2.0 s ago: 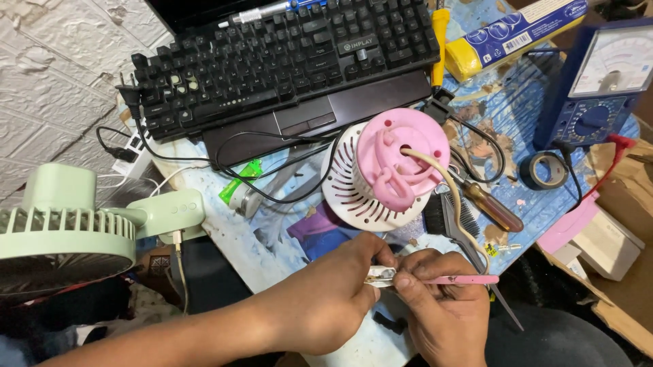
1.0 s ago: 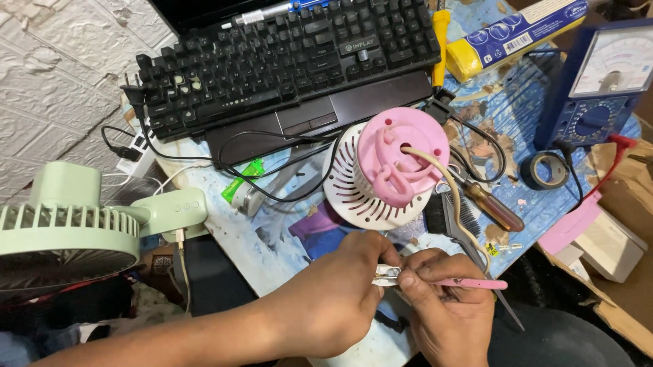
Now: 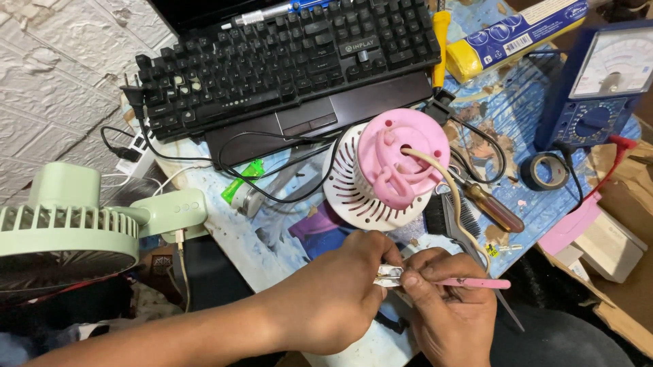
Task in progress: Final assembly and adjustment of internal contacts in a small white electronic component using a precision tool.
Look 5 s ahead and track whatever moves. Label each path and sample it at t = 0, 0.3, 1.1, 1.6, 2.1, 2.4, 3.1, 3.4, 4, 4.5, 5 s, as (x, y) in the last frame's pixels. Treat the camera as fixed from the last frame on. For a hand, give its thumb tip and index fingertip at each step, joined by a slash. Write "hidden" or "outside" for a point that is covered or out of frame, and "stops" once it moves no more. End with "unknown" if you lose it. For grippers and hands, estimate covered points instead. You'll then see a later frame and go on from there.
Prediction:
left hand: (384, 288)/(393, 264) (386, 287)/(395, 262) (381, 285)/(399, 265) (379, 289)/(394, 268) (370, 278)/(396, 271) (367, 275)/(390, 286) (363, 279)/(399, 271) (369, 271)/(397, 266) (374, 268)/(389, 249) (375, 273)/(390, 253) (373, 279)/(388, 257)

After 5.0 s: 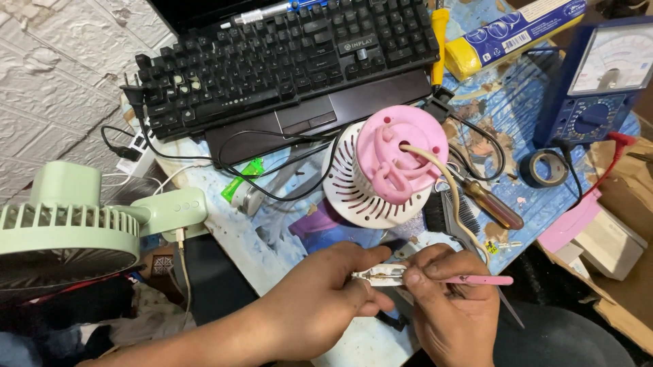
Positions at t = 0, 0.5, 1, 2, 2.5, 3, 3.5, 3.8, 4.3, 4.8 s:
pink-handled tweezers: (458, 279) (454, 272) (460, 276) (469, 277) (469, 277) (476, 280) (485, 291) (481, 289) (482, 299) (467, 281)
left hand: (374, 277)/(389, 255) (374, 296)/(398, 260) (380, 297)/(392, 258) (388, 289)/(403, 262) (382, 291)/(405, 256) (381, 290)/(408, 262) (391, 294)/(401, 255) (387, 278)/(410, 262) (381, 279)/(382, 287) (378, 281)/(383, 286)
right hand: (411, 273)/(429, 274) (414, 273)/(433, 271) (419, 275)/(437, 272) (425, 272)/(443, 274) (424, 270)/(442, 271) (444, 270)/(455, 278) (450, 278)/(464, 283) (445, 279)/(461, 280) (443, 285)/(460, 285) (443, 277)/(452, 280)

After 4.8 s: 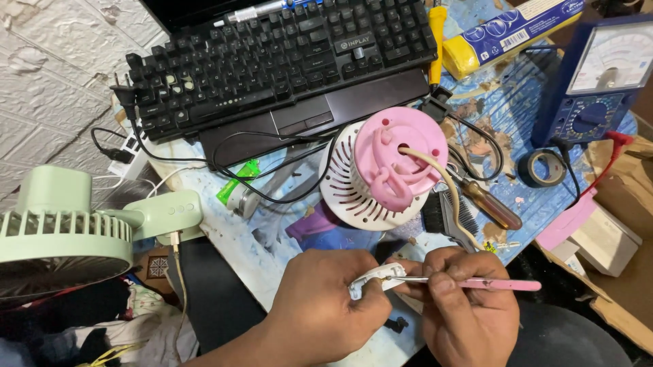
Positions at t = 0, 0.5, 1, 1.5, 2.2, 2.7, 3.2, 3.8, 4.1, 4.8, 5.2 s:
pink-handled tweezers: (465, 282) (465, 287) (465, 292) (474, 298) (471, 296) (475, 304) (476, 312) (477, 314) (475, 308) stops
left hand: (375, 283)/(381, 287) (376, 284)/(379, 293) (378, 281)/(382, 292) (375, 282)/(399, 291) (375, 283)/(382, 297) (375, 285)/(396, 290) (374, 283)/(377, 295) (372, 283)/(376, 295) (374, 283)/(372, 297) (372, 282)/(368, 295) (375, 283)/(378, 290)
right hand: (441, 278)/(450, 281) (436, 280)/(448, 285) (437, 284)/(451, 288) (446, 284)/(462, 287) (441, 285)/(458, 287) (443, 289)/(461, 292) (435, 292)/(450, 303) (427, 289)/(448, 301) (425, 285)/(444, 300) stops

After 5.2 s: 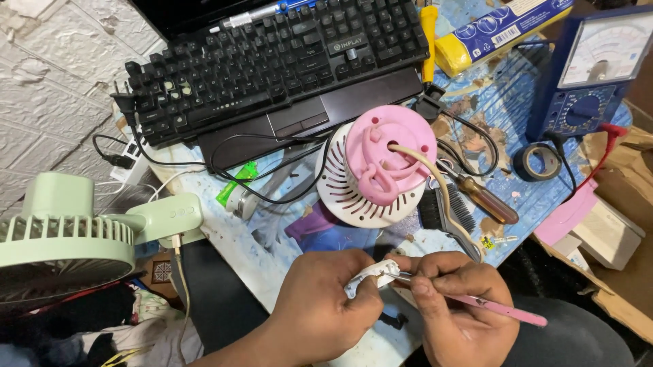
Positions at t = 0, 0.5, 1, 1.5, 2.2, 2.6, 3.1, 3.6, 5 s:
pink-handled tweezers: (469, 300) (472, 305) (476, 309) (474, 309) (460, 311) (483, 311) (456, 324) (457, 323) (465, 303)
left hand: (372, 280)/(377, 287) (373, 281)/(383, 289) (370, 280)/(382, 296) (375, 279)/(389, 291) (368, 299)/(386, 323) (372, 281)/(381, 279) (368, 267)/(368, 257) (366, 268)/(368, 258) (372, 262)/(369, 253)
right hand: (418, 281)/(440, 291) (428, 285)/(445, 294) (437, 289)/(456, 293) (431, 286)/(445, 300) (418, 302)/(432, 305) (448, 299)/(460, 302) (419, 299)/(442, 316) (418, 296)/(438, 314) (419, 283)/(442, 297)

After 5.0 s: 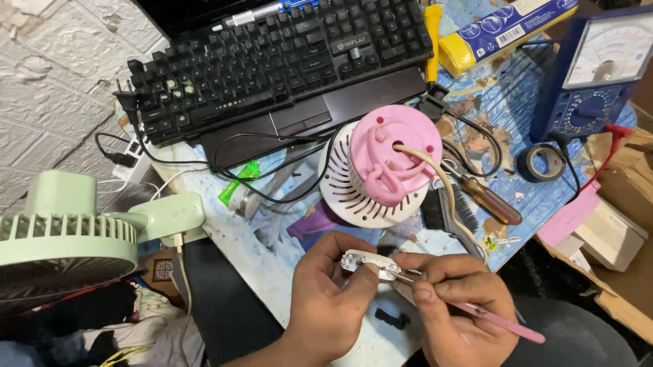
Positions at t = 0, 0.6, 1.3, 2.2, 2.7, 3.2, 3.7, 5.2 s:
white switch housing with brass contacts: (369, 265) (371, 265) (381, 274) (365, 262) (365, 264) (367, 266) (370, 267) (362, 264)
pink-handled tweezers: (466, 306) (449, 295) (447, 291) (418, 317) (418, 317) (422, 316) (433, 315) (432, 278)
left hand: (372, 263)/(370, 254) (372, 264)/(375, 243) (377, 288)/(384, 257) (365, 273)/(361, 251) (367, 275)/(365, 251) (371, 278)/(367, 253) (374, 280)/(371, 249) (367, 279)/(362, 249)
right hand: (420, 285)/(443, 299) (402, 288)/(409, 275) (400, 291)/(410, 269) (397, 307)/(390, 293) (393, 304)/(384, 299) (400, 301)/(389, 301) (405, 295)/(394, 291) (425, 280)/(417, 252)

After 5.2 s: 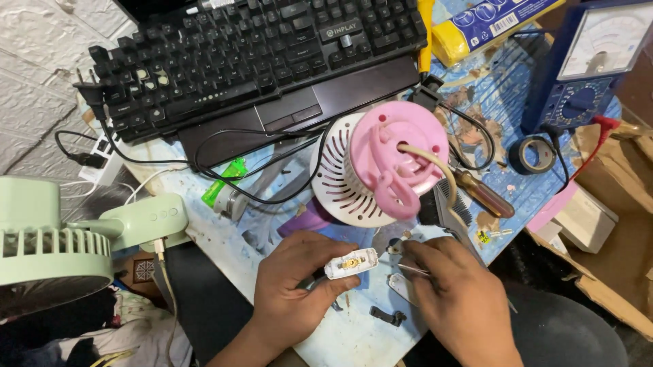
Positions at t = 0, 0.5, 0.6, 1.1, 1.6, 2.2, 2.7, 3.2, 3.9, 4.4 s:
white switch housing with brass contacts: (351, 263) (355, 264) (356, 265) (366, 271) (365, 270) (367, 272) stops
pink-handled tweezers: (420, 272) (434, 280) (444, 278) (447, 283) (460, 295) (461, 295) (460, 292) (457, 294) (453, 291) (448, 293)
small white switch rocker: (394, 248) (398, 263) (399, 268) (397, 278) (404, 290) stops
left hand: (357, 278)/(351, 247) (362, 277)/(357, 250) (361, 278)/(359, 248) (374, 284)/(370, 256) (373, 282)/(367, 254) (375, 286)/(369, 255) (379, 292)/(371, 259) stops
right hand: (413, 274)/(405, 246) (408, 271)/(405, 264) (407, 272)/(407, 264) (405, 277)/(400, 267) (405, 301)/(413, 282) (409, 300)/(416, 281) (408, 301)/(416, 284) (411, 291)/(412, 283) (407, 294)/(415, 280) (411, 288)/(405, 279)

